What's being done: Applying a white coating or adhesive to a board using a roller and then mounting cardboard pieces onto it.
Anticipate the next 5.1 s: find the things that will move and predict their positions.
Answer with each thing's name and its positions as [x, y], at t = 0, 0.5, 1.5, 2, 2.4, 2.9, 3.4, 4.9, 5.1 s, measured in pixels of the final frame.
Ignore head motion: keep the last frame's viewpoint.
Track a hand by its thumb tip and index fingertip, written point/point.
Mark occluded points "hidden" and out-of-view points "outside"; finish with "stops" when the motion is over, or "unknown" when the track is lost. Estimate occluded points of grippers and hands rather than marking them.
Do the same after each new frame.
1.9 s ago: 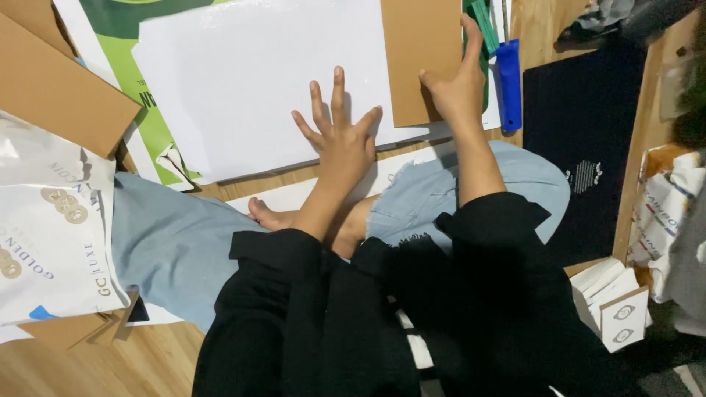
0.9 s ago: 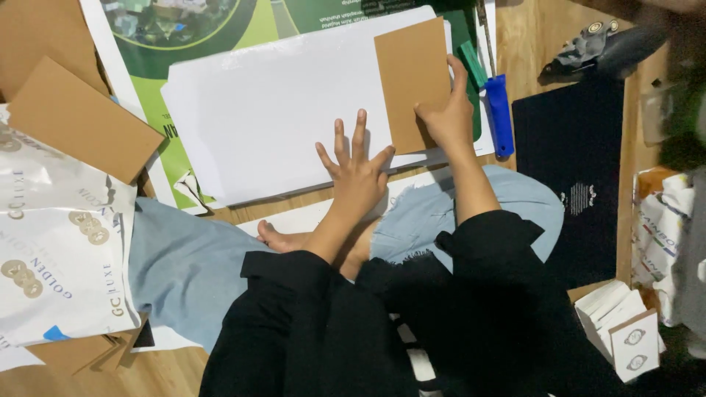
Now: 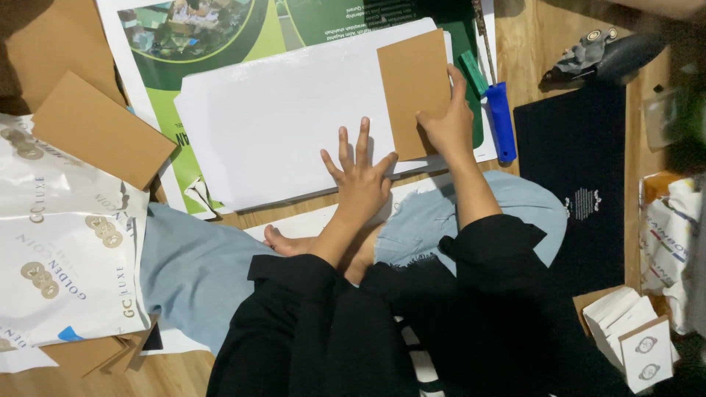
left hand: [381, 174]/[398, 164] [379, 177]/[398, 163] [380, 176]/[397, 164] [378, 176]/[397, 164] [367, 164]/[376, 167] [379, 174]/[393, 179] [381, 178]/[399, 171] stops
right hand: [422, 113]/[447, 67] [422, 113]/[446, 67] [421, 113]/[449, 66] [422, 112]/[447, 67] [422, 113]/[450, 67] [422, 111]/[448, 67] [422, 112]/[447, 67] [417, 113]/[445, 81] [417, 112]/[446, 80]

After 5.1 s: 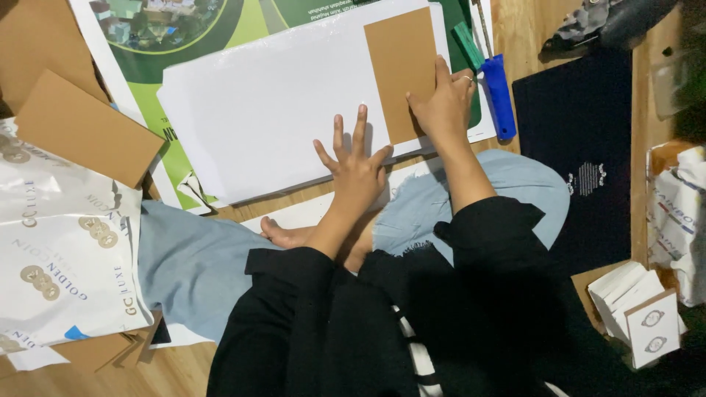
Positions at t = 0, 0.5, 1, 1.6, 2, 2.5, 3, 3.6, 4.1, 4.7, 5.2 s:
narrow brown cardboard panel: [404, 75] [403, 75] [405, 76] [412, 75] [412, 76] [414, 76] [411, 76] [409, 79] [400, 80] [398, 79] [385, 85]
narrow brown cardboard panel: [88, 128] [88, 128] [88, 128] [88, 128] [88, 128] [88, 128] [88, 128] [88, 128] [74, 128] [74, 124] [175, 145]
left hand: [374, 163]/[392, 158] [375, 161]/[392, 157] [375, 167]/[394, 157] [372, 166]/[396, 155] [377, 171]/[393, 153] [380, 164]/[390, 152] [375, 170]/[392, 150] [374, 172]/[382, 141] [135, 125]/[70, 143] [142, 126]/[72, 154] [224, 207]/[177, 137]
right hand: [409, 94]/[439, 58] [408, 93]/[436, 57] [410, 94]/[438, 57] [488, 64]/[485, 57] [445, 95]/[439, 95] [445, 99]/[440, 99] [441, 99]/[442, 95] [417, 111]/[448, 90] [417, 105]/[444, 89] [398, 113]/[433, 95] [203, 204]/[217, 142]

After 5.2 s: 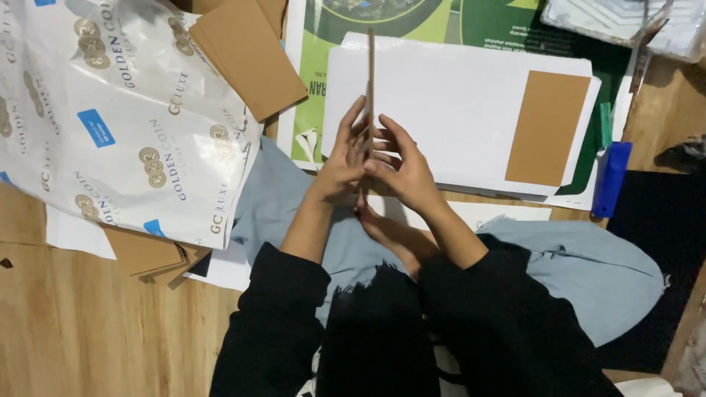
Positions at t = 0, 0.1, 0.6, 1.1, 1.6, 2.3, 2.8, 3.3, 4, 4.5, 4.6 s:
narrow brown cardboard panel: [370, 105] [375, 99] [403, 107] [417, 113] [418, 110] [477, 104] [369, 113] stops
brown cardboard sheet: [368, 101] [373, 99] [400, 107] [413, 113] [415, 111] [313, 70] [268, 62] stops
left hand: [380, 175]/[358, 99] [392, 181]/[369, 97] [392, 202]/[393, 113] [393, 200]/[399, 108] [405, 188]/[406, 116] [296, 115]/[272, 90] [340, 108]/[336, 83] [342, 109]/[337, 100] [338, 117]/[335, 101] stops
right hand: [362, 164]/[384, 117] [373, 149]/[392, 111] [399, 149]/[426, 100] [401, 155]/[430, 106] [389, 162]/[434, 109] [467, 141]/[471, 102] [376, 150]/[409, 115] [384, 152]/[401, 128] stops

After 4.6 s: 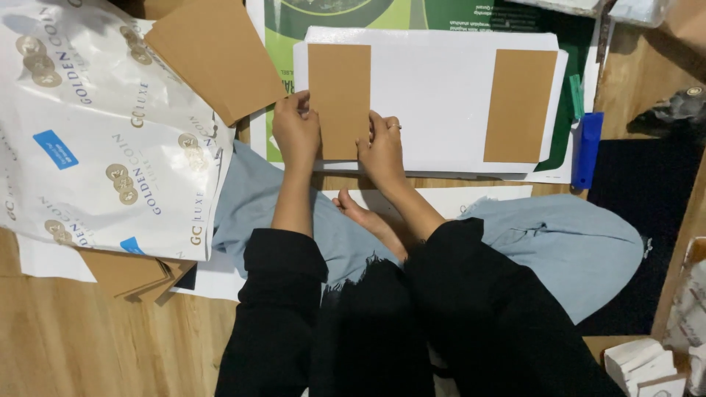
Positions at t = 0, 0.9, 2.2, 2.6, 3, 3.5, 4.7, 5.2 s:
narrow brown cardboard panel: [340, 101] [340, 101] [338, 86] [339, 87] [339, 91] [338, 89] [337, 103] [338, 102]
right hand: [362, 142]/[373, 116] [383, 162]/[383, 157] [371, 156]/[381, 161] [366, 159]/[376, 156] [367, 152]/[369, 145] [369, 148]/[370, 142] [369, 157]/[368, 145] [368, 155]/[369, 146]

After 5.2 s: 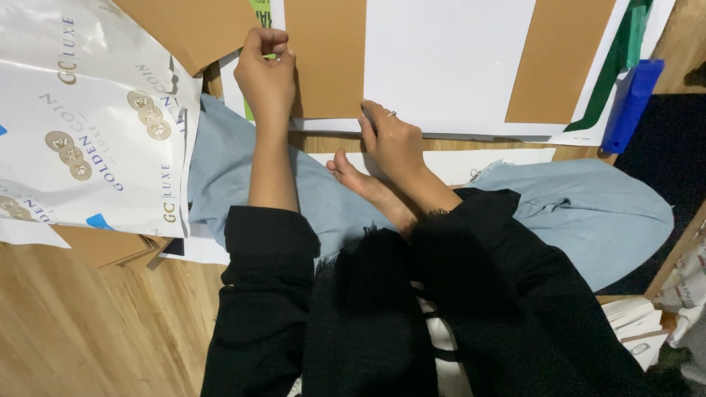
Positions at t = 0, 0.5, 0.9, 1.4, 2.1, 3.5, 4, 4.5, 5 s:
narrow brown cardboard panel: [327, 49] [328, 48] [328, 49] [328, 50] [326, 50] [332, 32] [327, 34] [324, 47] [324, 47]
left hand: [283, 59]/[284, 41] [284, 60]/[287, 41] [284, 59]/[287, 42] [278, 67]/[287, 43] [266, 88]/[271, 92] [355, 67]/[327, 16] [342, 73]/[328, 21] [241, 46]/[210, 14] outside
right hand: [365, 117]/[366, 106] [364, 117]/[363, 106] [363, 119]/[362, 107] [393, 107]/[390, 103] [362, 121]/[365, 115] [361, 121]/[371, 126] [367, 126]/[370, 122] [469, 116]/[465, 99] [654, 93]/[646, 96]

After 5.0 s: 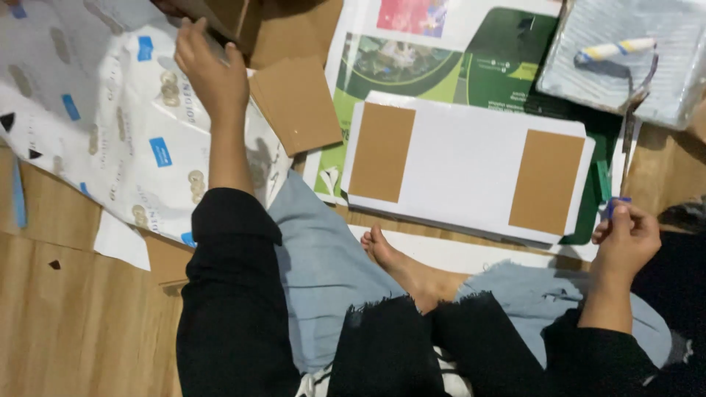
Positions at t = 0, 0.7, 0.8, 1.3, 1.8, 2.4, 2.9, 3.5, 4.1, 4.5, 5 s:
large brown cardboard panel: hidden hidden hidden [171, 235] [184, 258] [202, 251] [177, 247] [104, 269] [459, 185] [470, 189] [500, 186]
left hand: [227, 49]/[202, 21] [124, 208]/[136, 215] [140, 195]/[128, 202] [139, 253]/[162, 249] [182, 277]/[189, 281] [211, 247]/[217, 237] [189, 258]/[195, 253] [185, 228]/[181, 214] [404, 204]/[403, 187] [433, 222]/[429, 203] [426, 220]/[426, 209]
right hand: [623, 205]/[618, 208] [594, 194]/[591, 198] [592, 194]/[589, 197] [577, 194]/[578, 196] [576, 200]/[574, 199] [571, 196]/[569, 193] [573, 194]/[568, 194] [578, 194]/[573, 193] [501, 213]/[505, 194] [502, 213]/[506, 192] [529, 213]/[543, 194]

